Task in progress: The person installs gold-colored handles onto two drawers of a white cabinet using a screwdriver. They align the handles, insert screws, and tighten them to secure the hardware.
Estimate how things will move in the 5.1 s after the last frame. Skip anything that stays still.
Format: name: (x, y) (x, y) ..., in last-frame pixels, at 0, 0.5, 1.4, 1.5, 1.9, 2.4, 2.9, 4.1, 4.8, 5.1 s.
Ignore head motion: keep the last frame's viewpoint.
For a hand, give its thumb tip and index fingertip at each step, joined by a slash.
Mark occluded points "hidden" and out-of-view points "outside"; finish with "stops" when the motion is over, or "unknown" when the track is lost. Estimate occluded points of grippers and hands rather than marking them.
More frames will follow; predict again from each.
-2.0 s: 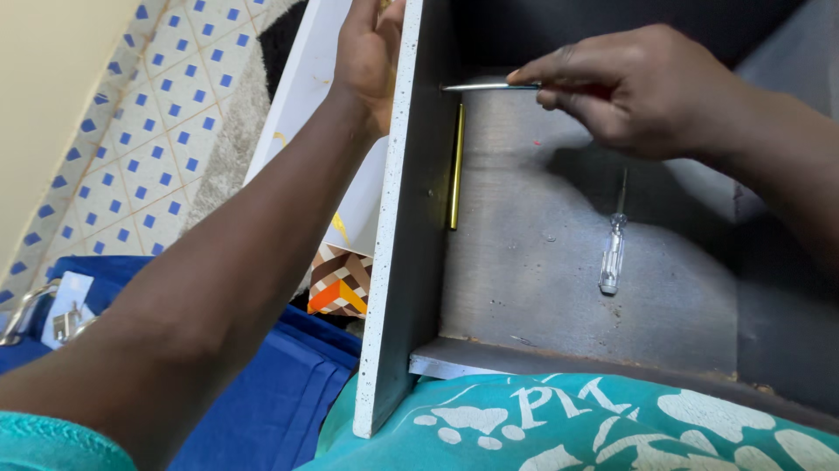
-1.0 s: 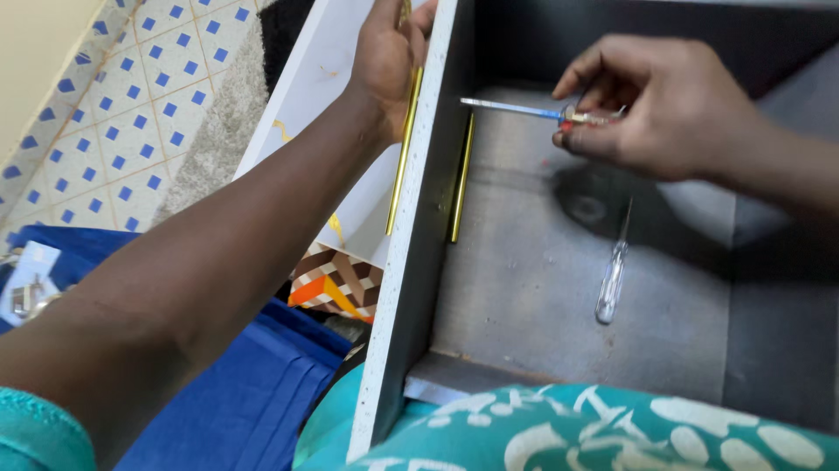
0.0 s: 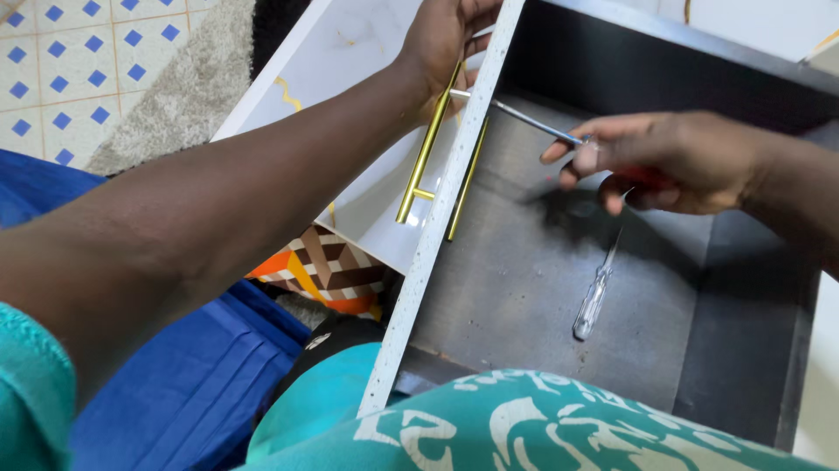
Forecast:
red-handled screwdriver: (579, 143) (579, 136) (582, 134) (584, 136) (571, 129) (589, 119) (579, 115) (611, 263) (585, 225) (574, 224)
gold bar handle: (427, 144) (428, 152) (425, 140) (427, 139) (428, 149) (428, 136) (429, 144) (444, 143) (439, 159) (443, 153)
left hand: outside/(517, 13) outside/(524, 36) outside/(522, 19) outside/(523, 18) outside/(529, 26) outside/(509, 19) outside/(510, 26) (501, 43)/(480, 86) (492, 68)/(468, 121) (524, 122)/(492, 128)
right hand: (590, 159)/(560, 161) (583, 168)/(577, 135) (583, 167)/(598, 138) (582, 162)/(597, 128) (597, 145)/(581, 133) (592, 150)/(595, 111) (598, 107)/(590, 115) (613, 276)/(608, 282) (581, 248)/(586, 226) (567, 249)/(567, 222)

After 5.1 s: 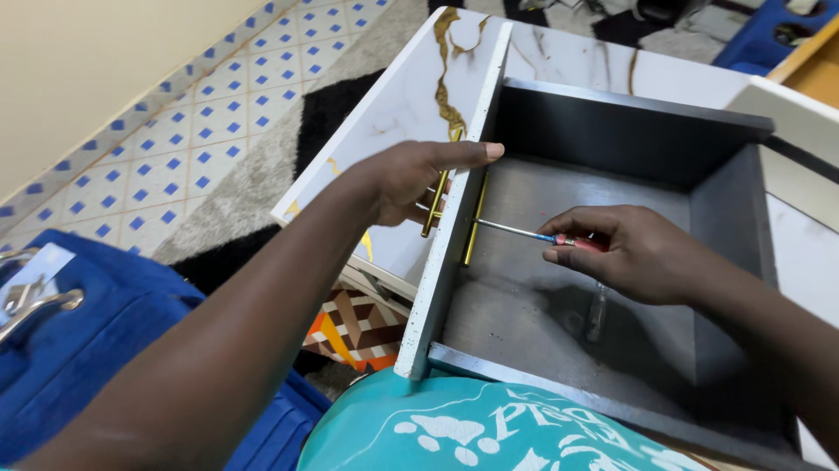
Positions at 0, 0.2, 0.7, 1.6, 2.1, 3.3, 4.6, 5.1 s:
red-handled screwdriver: (548, 238) (551, 241) (556, 246) (555, 243) (556, 243) (563, 236) (652, 295) (652, 295)
clear-handled tester screwdriver: (596, 309) (596, 309) (596, 309) (596, 309) (596, 309) (596, 309) (554, 231) (522, 223)
gold bar handle: (439, 187) (444, 190) (451, 187) (450, 188) (451, 188) (444, 181) (443, 169) (441, 174)
left hand: (492, 154)/(477, 171) (495, 158)/(479, 178) (499, 156)/(480, 184) (501, 156)/(478, 178) (473, 141)/(468, 176) (446, 127)/(469, 169) (422, 149)/(433, 181) (417, 126)/(442, 142)
right hand: (544, 256)/(545, 240) (542, 260)/(542, 240) (545, 264)/(551, 254) (550, 262)/(554, 248) (551, 265)/(548, 235) (563, 253)/(559, 253) (561, 217)/(541, 220) (520, 228)/(512, 222)

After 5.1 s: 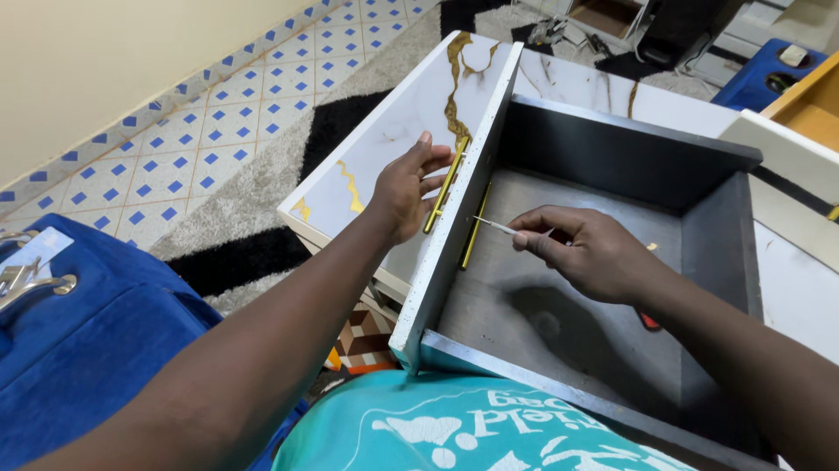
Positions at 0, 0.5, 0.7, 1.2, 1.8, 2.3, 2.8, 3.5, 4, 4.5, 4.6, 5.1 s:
clear-handled tester screwdriver: (522, 234) (519, 240) (526, 238) (527, 237) (524, 241) (526, 239) (624, 167) (655, 206) (646, 211) (630, 214) (620, 210) (518, 231)
left hand: (426, 136)/(449, 154) (436, 133)/(469, 154) (437, 137)/(476, 158) (442, 139)/(479, 161) (444, 136)/(481, 163) (449, 133)/(474, 164) (582, 143)/(558, 152) (482, 61)/(494, 91) (499, 82)/(494, 59) (372, 29)/(380, 106) (366, 63)/(373, 116) (439, 148)/(480, 180)
right hand: (519, 240)/(512, 235) (508, 255)/(504, 238) (513, 257)/(510, 235) (516, 258)/(511, 236) (509, 259)/(510, 238) (517, 253)/(514, 238) (601, 188)/(623, 166) (639, 225)/(655, 207) (638, 225)/(649, 213) (633, 220)/(633, 207) (624, 214)/(610, 203) (514, 250)/(497, 229)

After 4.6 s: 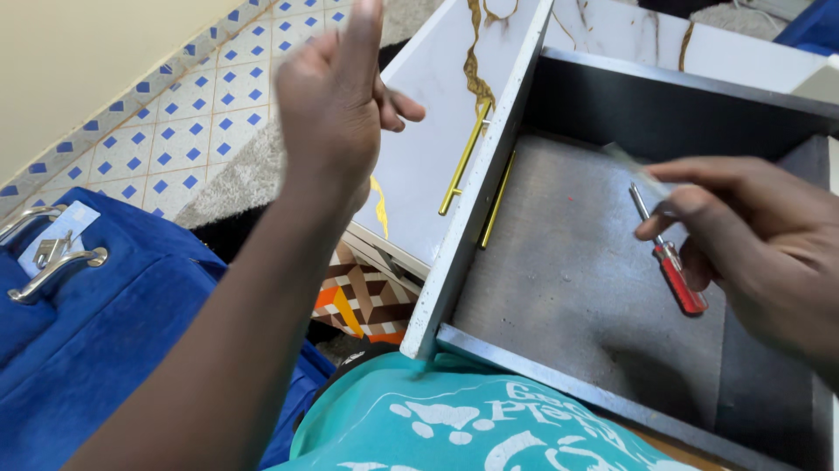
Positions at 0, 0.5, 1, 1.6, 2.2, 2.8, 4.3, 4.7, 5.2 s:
red-handled screwdriver: (666, 251) (666, 251) (666, 251) (666, 251) (666, 251) (666, 251) (666, 251) (666, 251) (657, 268)
clear-handled tester screwdriver: (666, 194) (541, 214) (541, 226) (542, 227) (529, 222) (536, 211) (559, 282) (562, 332) (562, 332)
left hand: (367, 22)/(378, 86) (453, 117)/(498, 151) (464, 124)/(502, 155) (457, 102)/(500, 154) (468, 101)/(507, 151) (480, 105)/(514, 142) (438, 141)/(466, 165) (449, 165)/(464, 182) (458, 210)/(467, 208)
right hand: (669, 197)/(651, 182) (536, 233)/(518, 209) (530, 247)/(513, 218) (530, 244)/(511, 215) (523, 229)/(517, 225) (531, 229)/(521, 214) (548, 284)/(550, 283) (550, 302)/(572, 283) (644, 266)/(665, 222)

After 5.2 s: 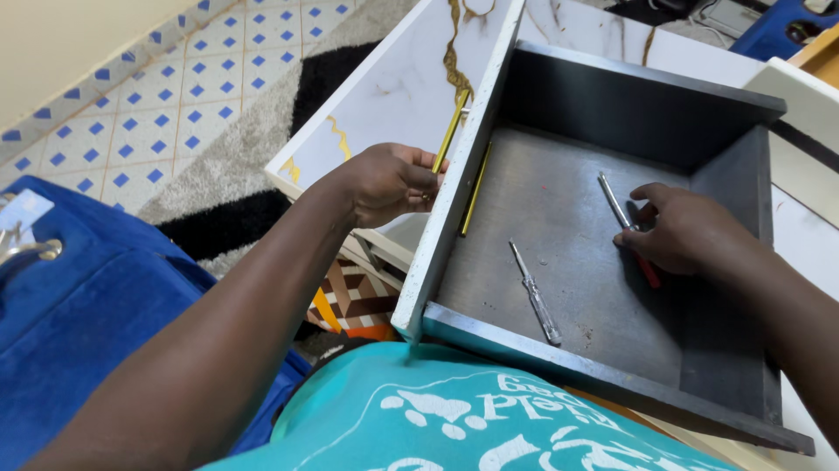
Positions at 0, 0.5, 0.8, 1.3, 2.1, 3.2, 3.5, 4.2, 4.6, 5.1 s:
red-handled screwdriver: (631, 232) (575, 200) (583, 201) (610, 146) (681, 91) (805, 217) (791, 211) (794, 192) (786, 171) (784, 180)
gold bar handle: (448, 137) (447, 156) (450, 160) (444, 149) hidden hidden hidden hidden hidden hidden
left hand: (443, 181)/(452, 180) (501, 92)/(515, 116) (507, 108)/(500, 120) (498, 66)/(478, 63) (658, 66)/(642, 60) (741, 28)/(740, 68) (729, 19)/(720, 75) outside outside outside/(663, 34)
right hand: (618, 240)/(637, 199) (554, 212)/(535, 190) (545, 230)/(528, 211) (551, 226)/(530, 199) (639, 175)/(641, 142) (789, 207)/(744, 263) (764, 205)/(715, 258) (764, 190)/(731, 248) (784, 165)/(732, 219) (795, 162)/(745, 236)

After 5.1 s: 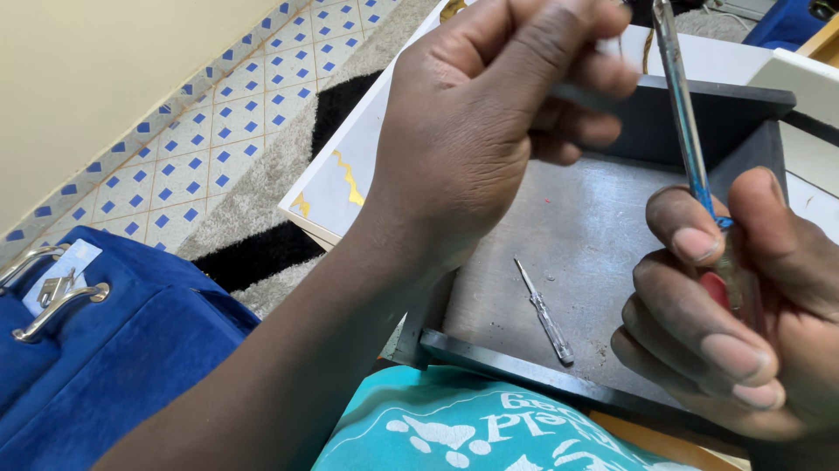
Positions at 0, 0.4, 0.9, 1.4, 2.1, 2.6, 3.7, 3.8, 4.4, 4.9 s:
red-handled screwdriver: (711, 212) (691, 222) (671, 216) (642, 228) (539, 222) (542, 225) (541, 228) (549, 242) (531, 223) (557, 230)
gold bar handle: hidden hidden hidden hidden (435, 162) (434, 177) (436, 183) (434, 181) (432, 182) (439, 188)
left hand: (562, 0)/(588, 61) (542, 57)/(606, 90) (527, 42)/(589, 77) (523, 35)/(547, 58) (429, 104)/(469, 129) (454, 104)/(476, 119) (457, 110)/(487, 140) (455, 107)/(485, 139) (456, 100)/(478, 148) (455, 116)/(484, 153)
right hand: (759, 176)/(702, 262) (748, 198)/(647, 253) (688, 242)/(621, 252) (601, 270)/(609, 250) (535, 236)/(532, 216) (541, 243)/(532, 221) (545, 234)/(529, 254) (553, 252)/(548, 249) (560, 229)/(540, 224) (554, 213)/(530, 233)

